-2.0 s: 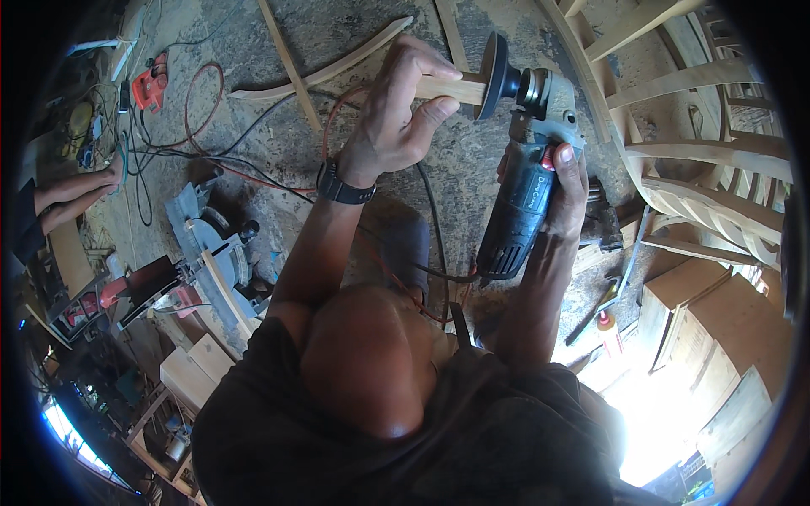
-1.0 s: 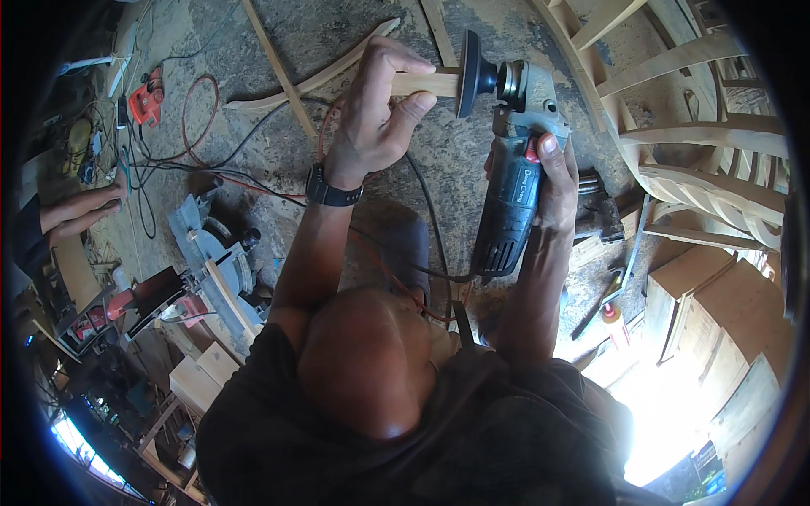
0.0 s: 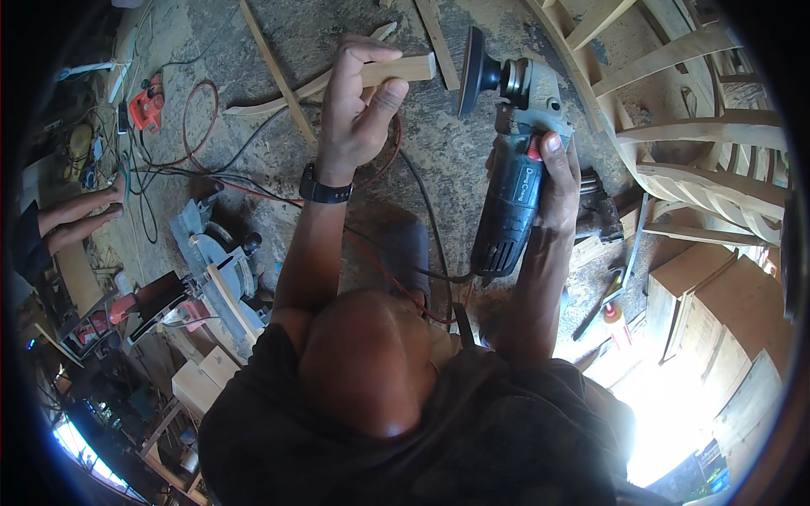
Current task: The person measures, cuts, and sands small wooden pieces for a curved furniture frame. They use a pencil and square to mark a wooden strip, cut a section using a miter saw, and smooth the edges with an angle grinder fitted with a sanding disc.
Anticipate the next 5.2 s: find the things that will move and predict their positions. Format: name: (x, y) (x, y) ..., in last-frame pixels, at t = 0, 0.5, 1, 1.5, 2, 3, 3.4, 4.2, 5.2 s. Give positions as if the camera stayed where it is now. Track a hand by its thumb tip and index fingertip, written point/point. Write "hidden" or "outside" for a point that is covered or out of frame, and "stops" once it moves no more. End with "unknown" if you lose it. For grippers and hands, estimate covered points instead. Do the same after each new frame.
small wooden block: (399, 70) (417, 87) (406, 70) (348, 49) (372, 36) (634, 198) (678, 197) hidden hidden
angle grinder with sanding disc: (518, 164) (510, 168) (507, 159) (479, 130) (473, 129) (499, 132) stops
left hand: (405, 85)/(397, 55) (431, 98)/(420, 71) (408, 80)/(405, 55) (315, 45)/(343, 39) (347, 44)/(366, 14) (633, 206)/(639, 187) (675, 218)/(672, 188) (678, 194)/(672, 167) (672, 189)/(670, 165)
right hand: (549, 134)/(528, 109) (541, 134)/(524, 112) (535, 130)/(513, 114) (513, 118)/(468, 117) (462, 157)/(467, 149) (626, 223)/(633, 201) (673, 200)/(676, 196) (677, 195)/(683, 190) (670, 190)/(679, 183)

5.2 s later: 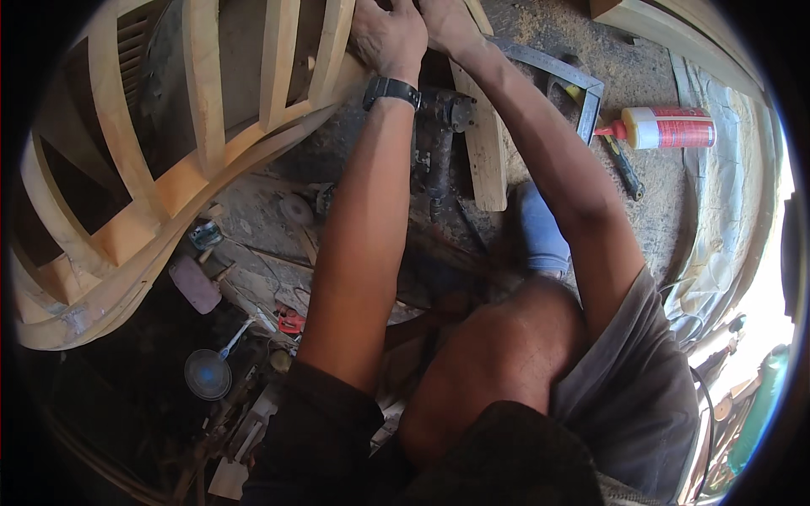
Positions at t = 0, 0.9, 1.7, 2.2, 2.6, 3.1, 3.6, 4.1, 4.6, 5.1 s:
small wooden block: hidden hidden hidden (378, 86) (263, 249) (260, 271) (261, 284) (268, 281) (272, 274) (274, 271)
angle grinder with sanding disc: (321, 205) (321, 205) (321, 205) (321, 205) (321, 205) (353, 195) (331, 219) (314, 252) (319, 257) (319, 257)
left hand: outside outside outside (391, 98)/(380, 72) (268, 251)/(262, 235) (258, 275)/(254, 261) (257, 289)/(256, 278) (266, 282)/(262, 274) (272, 274)/(265, 267) (275, 270)/(268, 265)
right hand: outside outside outside (451, 76)/(443, 42) (378, 236)/(381, 208) (371, 209)/(369, 179) (326, 215)/(327, 197) (307, 251)/(307, 224) (290, 234)/(307, 233) (290, 233)/(313, 233)

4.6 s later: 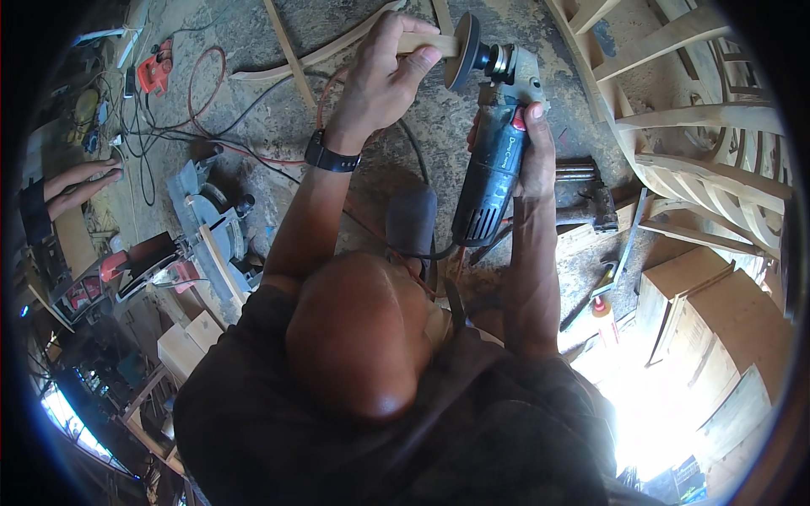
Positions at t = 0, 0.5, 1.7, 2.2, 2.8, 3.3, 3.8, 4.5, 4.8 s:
small wooden block: (424, 44) (431, 48) (434, 50) (436, 52) (431, 46) (431, 51) (402, 30) (430, 47) (428, 49)
angle grinder with sanding disc: (501, 139) (502, 140) (506, 141) (508, 140) (505, 138) (505, 140) (519, 138) (506, 141) (503, 138)
left hand: (438, 49)/(430, 28) (444, 54)/(437, 34) (447, 57)/(439, 37) (448, 59)/(440, 37) (440, 54)/(431, 34) (442, 59)/(434, 37) (410, 39)/(405, 18) (444, 54)/(432, 34) (442, 56)/(431, 35)
right hand: (539, 104)/(494, 98) (542, 106)/(493, 105) (545, 107)/(499, 105) (546, 108)/(501, 105) (544, 108)/(497, 106) (542, 109)/(500, 105) (546, 109)/(518, 97) (535, 112)/(508, 98) (533, 110)/(502, 100)

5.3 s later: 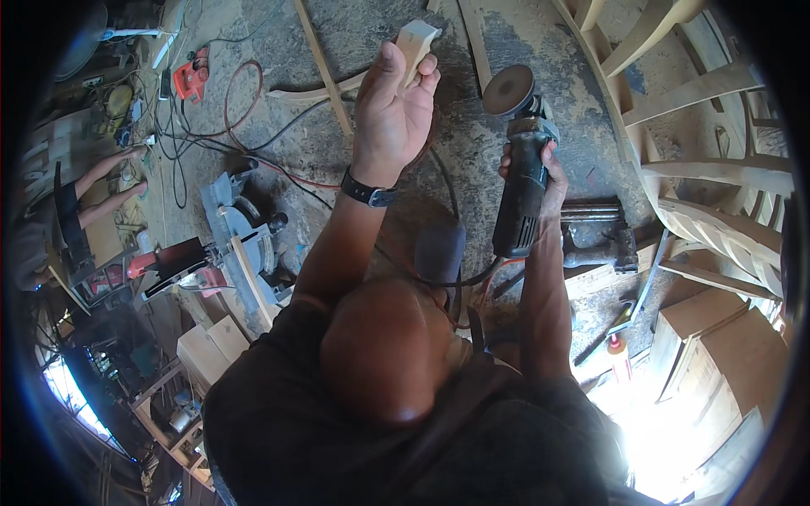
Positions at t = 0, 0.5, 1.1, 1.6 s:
small wooden block: (414, 51) (425, 52) (556, 136) (663, 242)
angle grinder with sanding disc: (525, 164) (530, 126) (528, 142) (528, 142)
left hand: (377, 52)/(414, 29) (403, 49)/(417, 27) (563, 153)/(566, 104) (665, 251)/(673, 235)
right hand: (552, 144)/(514, 138) (545, 126)/(516, 127) (507, 203)/(524, 187) (650, 249)/(656, 239)

